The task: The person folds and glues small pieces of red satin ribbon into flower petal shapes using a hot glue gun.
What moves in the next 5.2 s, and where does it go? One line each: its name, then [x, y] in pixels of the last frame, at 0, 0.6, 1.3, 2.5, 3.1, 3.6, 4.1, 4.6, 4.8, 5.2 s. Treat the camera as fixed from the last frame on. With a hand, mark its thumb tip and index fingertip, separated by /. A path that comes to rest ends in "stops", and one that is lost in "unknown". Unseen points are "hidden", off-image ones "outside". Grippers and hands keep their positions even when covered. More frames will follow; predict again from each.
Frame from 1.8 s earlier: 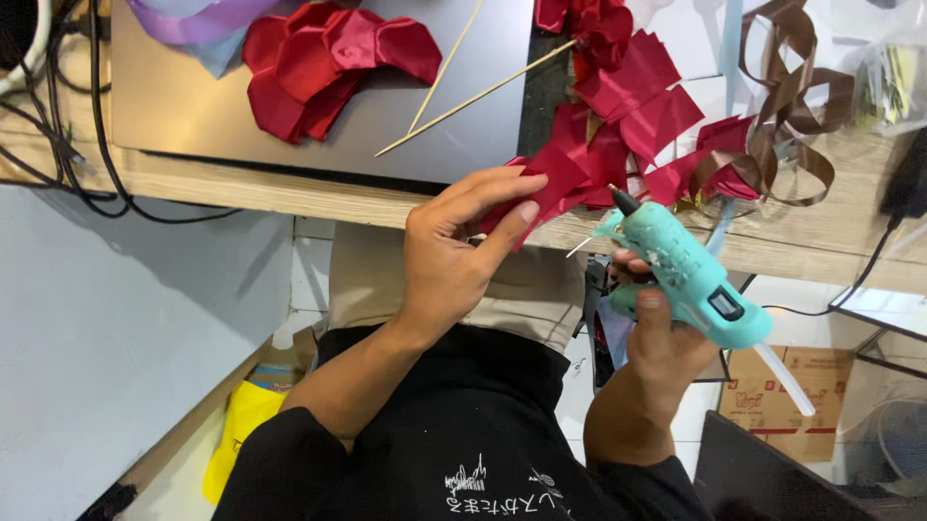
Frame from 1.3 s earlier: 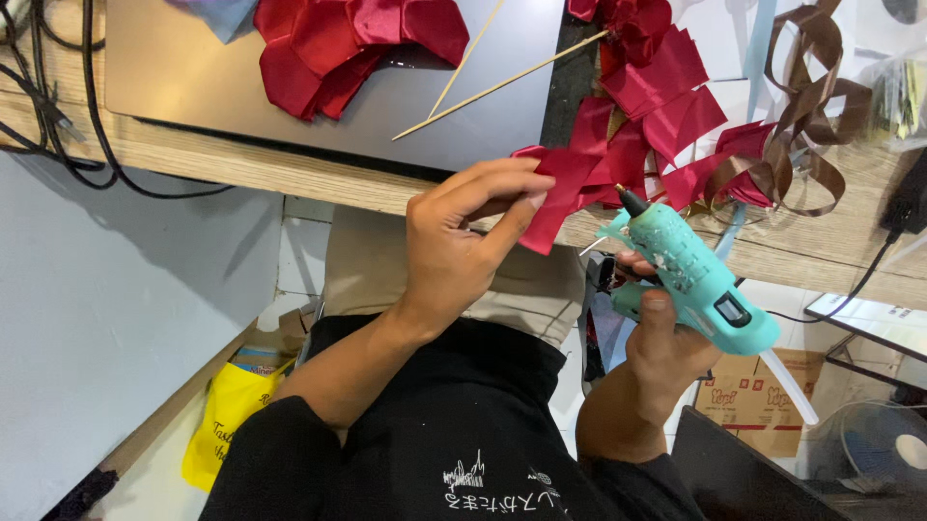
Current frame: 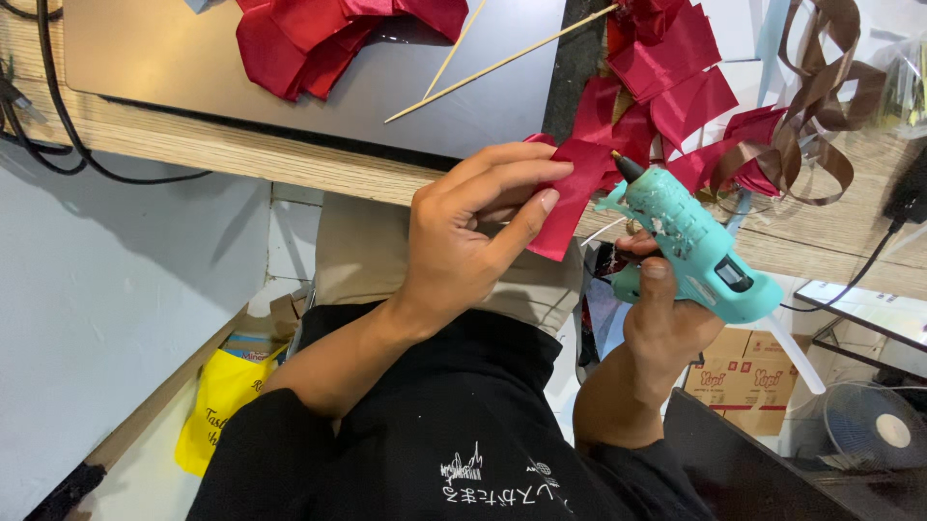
teal hot glue gun: [690, 242] [688, 242] [687, 244] [647, 277] [647, 276] [908, 265] [881, 204] [866, 221] stops
red satin ribbon piece: [568, 198] [567, 199] [563, 201] [546, 156] [548, 157] [547, 166] [555, 170] [590, 201] [584, 207] [559, 222]
left hand: [551, 194]/[567, 171] [549, 194]/[564, 173] [544, 196]/[563, 176] [525, 178]/[530, 137] [528, 179]/[535, 139] [532, 184]/[526, 142] [540, 186]/[535, 148] [572, 214]/[580, 177] [569, 219]/[579, 185] [556, 209]/[568, 174]
right hand: [657, 256]/[639, 247] [654, 256]/[638, 250] [651, 254]/[636, 249] [617, 291]/[645, 249] [613, 288]/[639, 250] [893, 274]/[868, 248] [851, 203]/[844, 197] [653, 220]/[663, 202] [609, 192]/[633, 182] [584, 200]/[594, 194]

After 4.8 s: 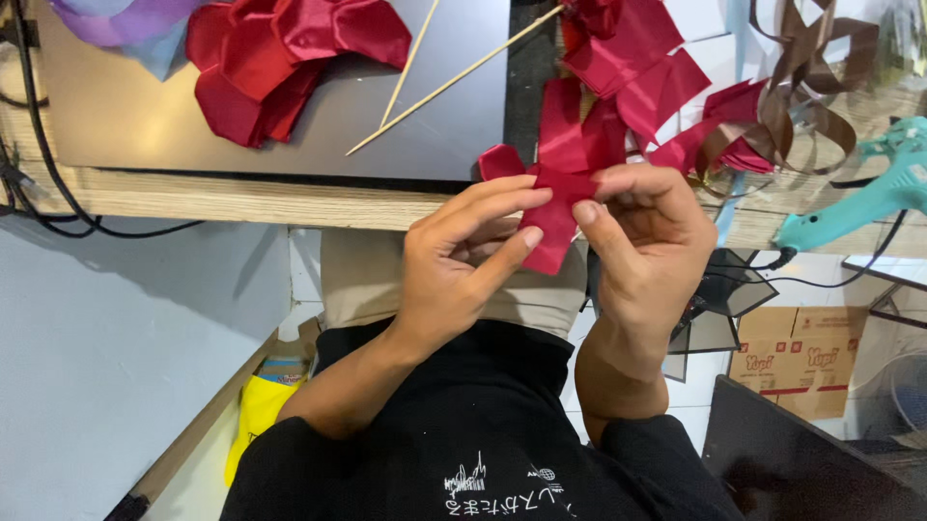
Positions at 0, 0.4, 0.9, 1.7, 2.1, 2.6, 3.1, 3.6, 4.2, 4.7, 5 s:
red satin ribbon piece: [555, 217] [530, 235] [516, 238] [488, 227] [508, 237] [535, 218] [537, 217] [537, 200] [536, 189] stops
left hand: [538, 231]/[545, 197] [523, 224]/[530, 188] [516, 220]/[519, 190] [519, 216]/[498, 174] [508, 211]/[492, 165] [529, 235]/[514, 170] [519, 223]/[508, 200] [515, 219]/[498, 197] [514, 226]/[481, 171] [509, 221]/[471, 171] [511, 223]/[464, 169]
right hand: [580, 199]/[603, 186] [556, 209]/[562, 203] [543, 210]/[534, 211] [535, 228]/[545, 215] [531, 222]/[539, 225] [553, 207]/[556, 207] [544, 238]/[546, 242] [535, 228]/[543, 226] [541, 208]/[558, 214] [529, 203]/[583, 211] [529, 210]/[577, 180]

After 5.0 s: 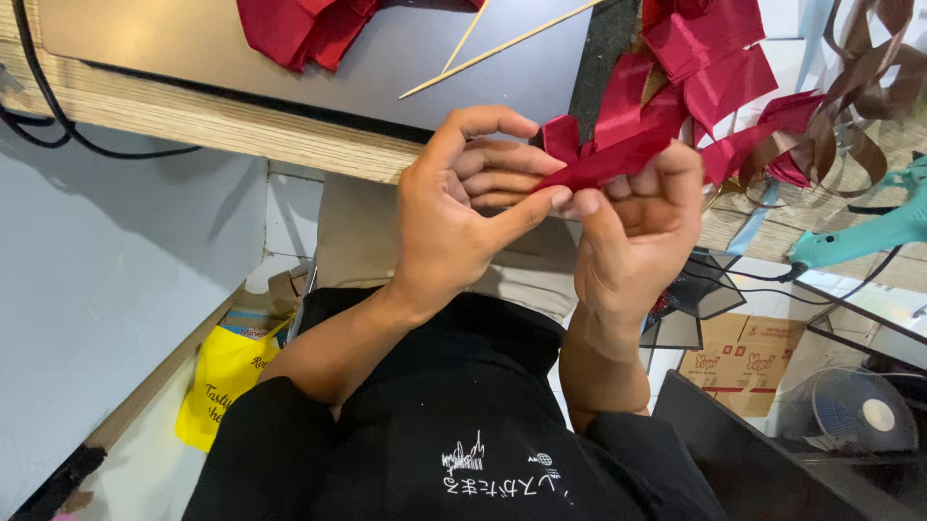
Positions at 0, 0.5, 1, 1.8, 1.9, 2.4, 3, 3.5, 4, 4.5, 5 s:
teal hot glue gun: [884, 224] [884, 224] [884, 224] outside outside [697, 273] [740, 248] [759, 261] [760, 268] [699, 259] [672, 247]
red satin ribbon piece: [605, 162] [612, 172] [607, 201] [589, 207] [587, 199] [545, 209] [505, 212] [488, 213] [574, 206] [562, 167] [550, 187]
left hand: [570, 199]/[531, 132] [578, 210]/[547, 141] [578, 202]/[564, 150] [570, 188]/[537, 150] [563, 180]/[541, 157] [543, 175]/[556, 155] [453, 233]/[461, 225] [496, 220]/[490, 197] [580, 237]/[528, 162] [559, 154]/[546, 118] [546, 151]/[553, 142]
right hand: [582, 187]/[636, 162] [585, 188]/[590, 174] [651, 197]/[643, 204] [860, 226]/[903, 251] [886, 256]/[888, 240] [663, 301]/[649, 261] [707, 285]/[718, 248] [720, 294]/[690, 254] [718, 308]/[675, 259] [662, 290]/[638, 251] [632, 267]/[617, 250]

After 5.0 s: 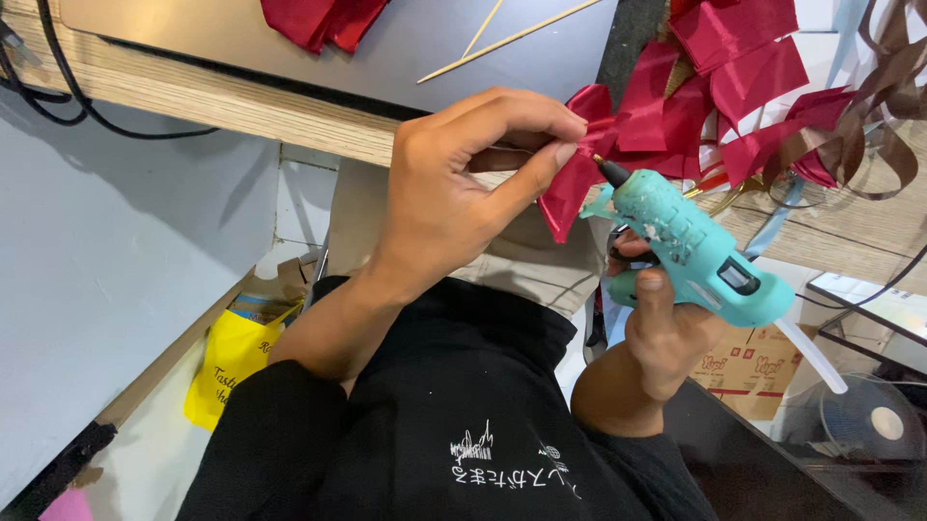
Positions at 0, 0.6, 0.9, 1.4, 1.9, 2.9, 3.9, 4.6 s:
teal hot glue gun: [692, 246] [689, 244] [688, 252] [665, 267] [656, 265] outside outside outside
red satin ribbon piece: [571, 181] [566, 183] [563, 182] [561, 173] [562, 164] [579, 184] [569, 211] [551, 195]
left hand: [568, 143]/[576, 135] [561, 146]/[577, 139] [559, 144]/[570, 136] [552, 140]/[562, 132] [550, 139]/[559, 131] [570, 147]/[573, 137] [586, 177]/[590, 152] [580, 166]/[568, 125]
right hand: [648, 265]/[632, 248] [648, 264]/[631, 252] [653, 273]/[636, 252] [639, 288]/[672, 247] [628, 288]/[675, 232] [914, 205]/outside [600, 179]/[608, 175] [594, 165]/[599, 167]

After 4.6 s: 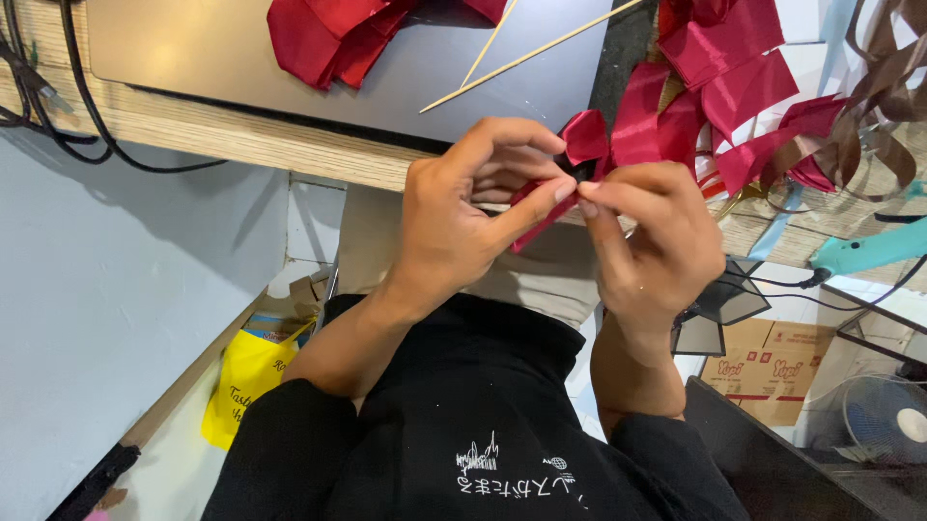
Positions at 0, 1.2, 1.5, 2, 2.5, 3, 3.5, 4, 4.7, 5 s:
red satin ribbon piece: [546, 214] [552, 220] [549, 225] [524, 185] [557, 184] [589, 177] [590, 179] [609, 204] [603, 188] [622, 196]
left hand: [571, 187]/[557, 150] [572, 198]/[547, 169] [569, 201]/[550, 168] [538, 137]/[508, 124] [564, 141]/[534, 124] [574, 193]/[551, 123] [584, 209]/[554, 134] [585, 243]/[574, 157] [592, 220]/[556, 157] [593, 231]/[578, 164]
right hand: [586, 184]/[590, 186] [577, 197]/[584, 199] [571, 200]/[572, 195] [614, 230]/[605, 222] [543, 226]/[555, 246] [597, 205]/[582, 217] [595, 210]/[610, 206] [603, 219]/[629, 221] [604, 200]/[615, 199] [619, 193]/[611, 197]

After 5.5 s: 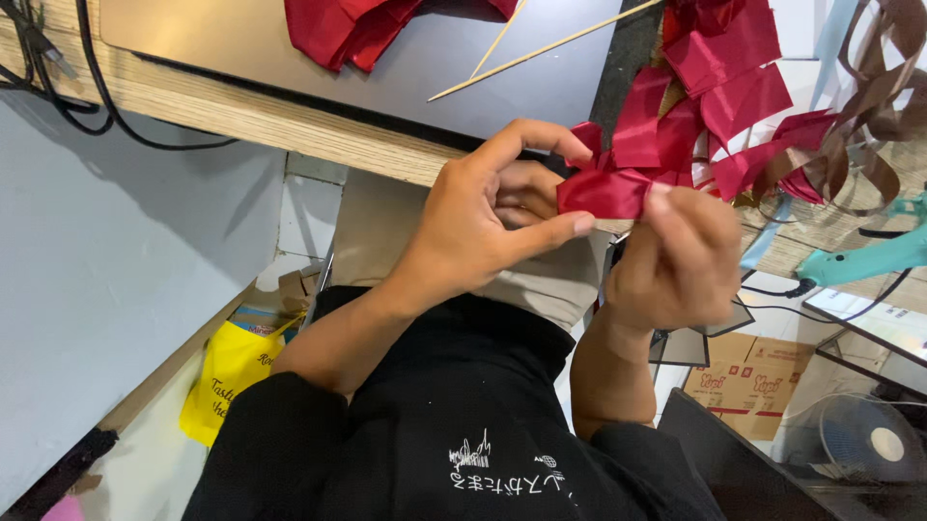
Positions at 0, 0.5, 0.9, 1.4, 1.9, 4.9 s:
red satin ribbon piece: [605, 194] [600, 196] [505, 66] [499, 41] stops
small red satin petal: [585, 142] [585, 142] [585, 142] [609, 161] [578, 144] [454, 103]
left hand: [595, 226]/[583, 163] [581, 200]/[579, 189] [491, 80]/[477, 42] [556, 167]/[544, 145] [574, 158]/[552, 104] [437, 97]/[438, 61]
right hand: [655, 190]/[654, 201] [634, 188]/[626, 192] [669, 171]/[656, 184] [630, 156]/[630, 152] [613, 182]/[620, 181] outside

